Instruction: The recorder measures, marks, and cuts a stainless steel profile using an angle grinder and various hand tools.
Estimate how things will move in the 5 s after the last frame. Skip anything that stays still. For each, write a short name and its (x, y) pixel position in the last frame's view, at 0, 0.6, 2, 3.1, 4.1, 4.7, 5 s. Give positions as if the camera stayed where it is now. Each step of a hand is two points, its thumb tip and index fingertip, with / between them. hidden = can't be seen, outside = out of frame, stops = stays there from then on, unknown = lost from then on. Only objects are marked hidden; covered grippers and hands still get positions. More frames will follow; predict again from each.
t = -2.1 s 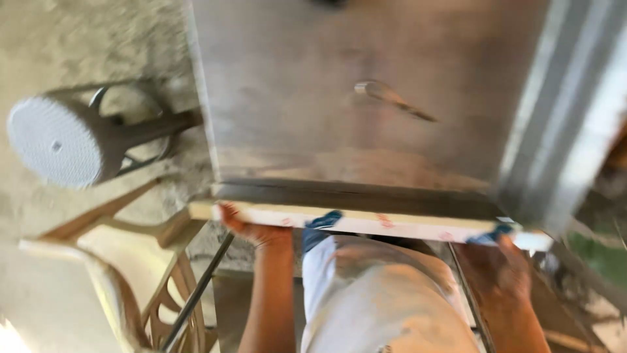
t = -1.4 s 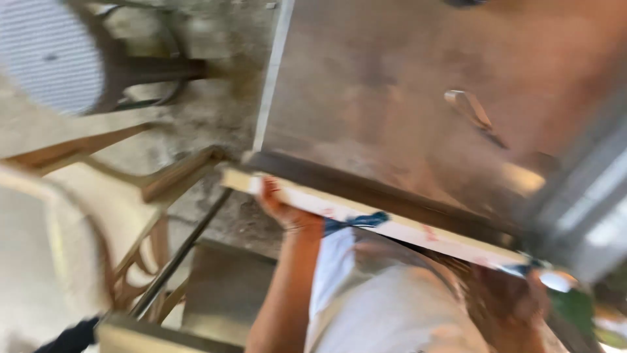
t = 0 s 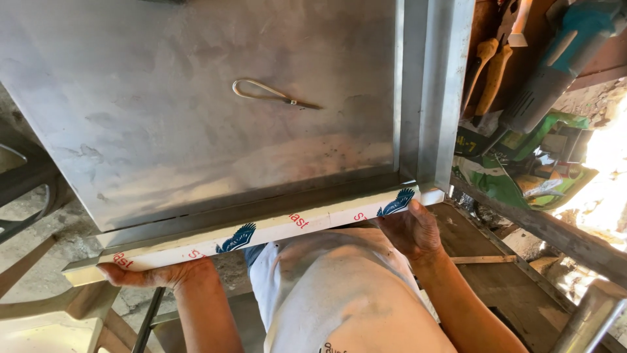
stainless steel channel profile with white printed film: (253, 231) (265, 229) (130, 280) (151, 271) (161, 290) (136, 200) (67, 103)
metal scriber with loop handle: (276, 95) (276, 95) (74, 220) (75, 221) (270, 167) (355, 161) (391, 158)
left hand: (105, 272)/(115, 219) (116, 260)/(126, 227) (128, 268)/(150, 232) (137, 261)/(156, 231) (70, 320)/(95, 260) outside unknown
right hand: (411, 202)/(396, 190) (315, 156)/(319, 136) (28, 219)/(39, 215) (28, 216)/(52, 219) (236, 166)/(240, 161) (257, 235)/(252, 196) (269, 209)/(263, 164)

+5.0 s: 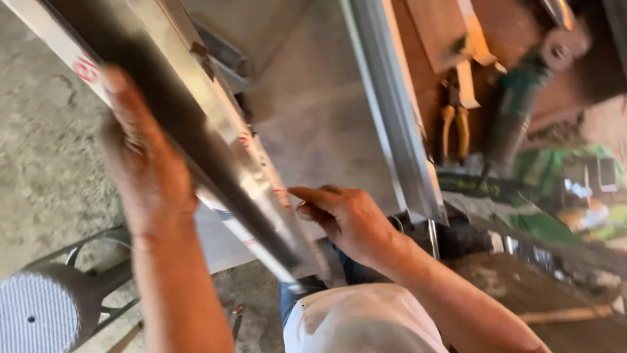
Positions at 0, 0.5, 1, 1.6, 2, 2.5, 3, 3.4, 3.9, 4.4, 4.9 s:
stainless steel channel profile with white printed film: (201, 147) (260, 232) (255, 242) (272, 236) (271, 257) (271, 257) (252, 255) (279, 244) stops
metal scriber with loop handle: (423, 177) (482, 165) (446, 177) hidden hidden hidden (387, 245) (379, 284) (397, 306) (407, 278) (381, 277)
try square with dark handle: (230, 57) (230, 57) (230, 57) (230, 57) (230, 57) (230, 57) (230, 57) (230, 57) (247, 77) (235, 79) (408, 247)
left hand: (118, 97)/(175, 118) (299, 171)/(285, 175) (303, 178)/(283, 179) (303, 174)/(286, 173) (397, 252)/(383, 255) (368, 259)/(360, 270) (269, 247)/(229, 219) (215, 74)/(222, 45) (203, 75)/(229, 44) (214, 109)/(192, 79) (383, 268)/(377, 238)
right hand: (314, 213)/(306, 179) (468, 163)/(474, 168) (433, 177)/(437, 179) (474, 190)/(453, 207) (453, 195)/(437, 224) (392, 271)/(375, 243) (380, 251)/(386, 244) (371, 287)/(376, 278) (391, 305)/(395, 300) (399, 285)/(400, 279) (381, 244)/(374, 245)

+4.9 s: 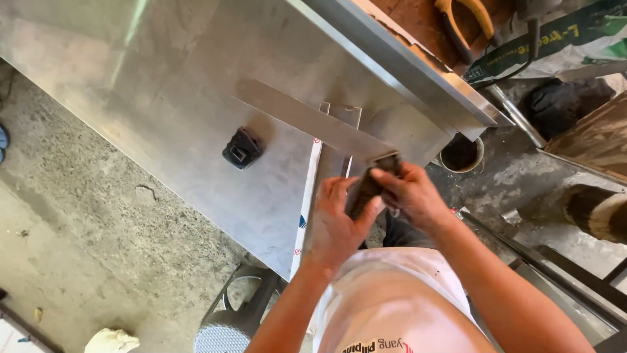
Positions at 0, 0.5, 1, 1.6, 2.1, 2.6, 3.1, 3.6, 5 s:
stainless steel channel profile with white printed film: (315, 211) (321, 211) (324, 220) (323, 219) (322, 221) (316, 218) (315, 211) (308, 215) (347, 230)
metal scriber with loop handle: (394, 204) (414, 203) (412, 205) (407, 206) (405, 207) (417, 138) (402, 144) hidden (421, 216)
try square with dark handle: (377, 169) (406, 175) (402, 168) (398, 163) (395, 164) (388, 164) (381, 158) (372, 160) (409, 178)
left hand: (369, 196)/(349, 173) (365, 173)/(362, 165) (378, 156)/(382, 165) (377, 154)/(381, 167) (380, 152)/(378, 160) (374, 150)/(371, 165) (372, 143)/(368, 151) (361, 148)/(359, 161) (385, 175)/(383, 180)
right hand: (378, 174)/(377, 177) (397, 180)/(394, 185) (394, 173)/(390, 176) (394, 172)/(389, 173) (391, 173)/(388, 175) (403, 141)/(410, 134) (389, 150)/(401, 147) (379, 139)/(382, 137) (405, 184)/(399, 192)

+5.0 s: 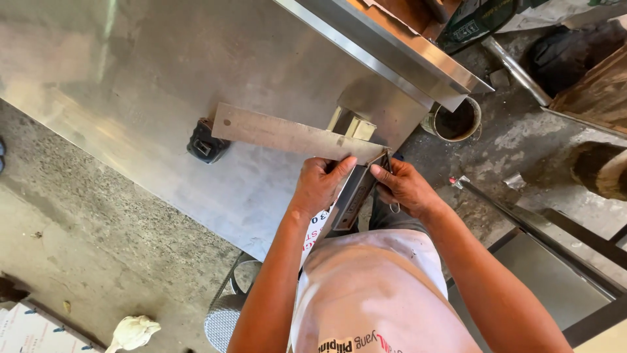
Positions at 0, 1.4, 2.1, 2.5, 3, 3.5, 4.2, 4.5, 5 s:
stainless steel channel profile with white printed film: (321, 218) (334, 218) (332, 218) (332, 218) (331, 217) (315, 218) (285, 213) (280, 210) (279, 208)
metal scriber with loop handle: (394, 199) (390, 202) (389, 204) (390, 204) (389, 203) (381, 207) (344, 127) (336, 122) (331, 116)
try square with dark handle: (370, 162) (375, 161) (373, 161) (375, 160) (372, 159) (365, 162) (340, 154) (336, 149) (332, 149)
left hand: (352, 159)/(352, 165) (362, 155)/(360, 157) (359, 155)/(357, 157) (360, 155)/(358, 158) (358, 155)/(357, 160) (343, 146)/(337, 163) (315, 134)/(311, 153) (313, 131)/(306, 149) (311, 129)/(309, 143)
right hand: (376, 167)/(371, 175) (379, 166)/(375, 176) (377, 166)/(373, 178) (377, 166)/(373, 177) (376, 166)/(371, 176) (365, 163)/(364, 175) (341, 134)/(331, 119) (344, 132)/(331, 122) (331, 119)/(324, 113)

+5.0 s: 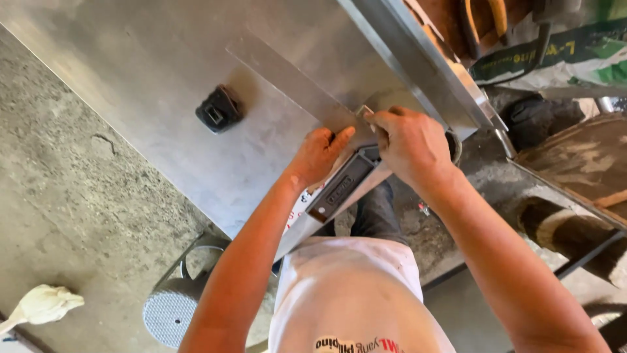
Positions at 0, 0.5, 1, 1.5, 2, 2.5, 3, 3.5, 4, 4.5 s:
stainless steel channel profile with white printed film: (300, 208) (306, 210) (244, 228) (198, 236) (223, 193) (307, 251) (308, 255) (300, 246) (294, 239) (297, 237)
metal scriber with loop handle: (374, 126) (395, 159) (406, 123) (331, 71) (309, 86) (289, 101) stops
try square with dark handle: (361, 159) (366, 163) (378, 110) (310, 64) (291, 77) (272, 90) stops
left hand: (351, 135)/(340, 148) (354, 138)/(338, 152) (288, 205)/(266, 206) (206, 247)/(214, 229) (184, 254)/(199, 211) (258, 280)/(258, 255) (257, 282)/(261, 264) (261, 287)/(269, 259) (258, 282)/(263, 259) (260, 281)/(266, 257)
right hand: (378, 129)/(370, 122) (368, 163)/(375, 166) (375, 105)/(378, 109) (319, 56)/(333, 58) (308, 230)/(289, 189) (361, 251)/(342, 215) (348, 249)/(340, 222) (346, 230)/(340, 209) (346, 221)/(340, 201) (352, 220)/(347, 197)

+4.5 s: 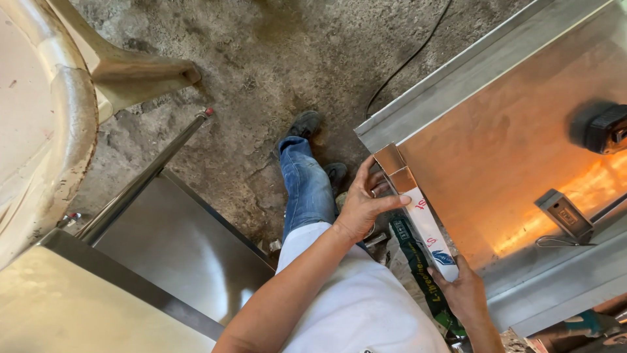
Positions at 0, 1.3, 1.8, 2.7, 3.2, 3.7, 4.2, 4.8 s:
stainless steel channel profile with white printed film: (419, 216) (430, 215) (428, 219) (422, 215) (424, 216) (445, 208) (453, 201) (454, 205)
left hand: (405, 201)/(382, 153) (373, 141)/(404, 141) (375, 136)/(403, 145) (362, 141)/(403, 145) (364, 148)/(400, 147) (378, 139)/(404, 128) (383, 119)/(407, 112) (381, 120)/(403, 112)
right hand: (430, 271)/(446, 261) (436, 275)/(447, 259) (433, 278)/(442, 265) (440, 272)/(454, 260) (438, 272)/(451, 259) (451, 260)/(456, 243) (457, 252)/(462, 239) (460, 254)/(465, 240)

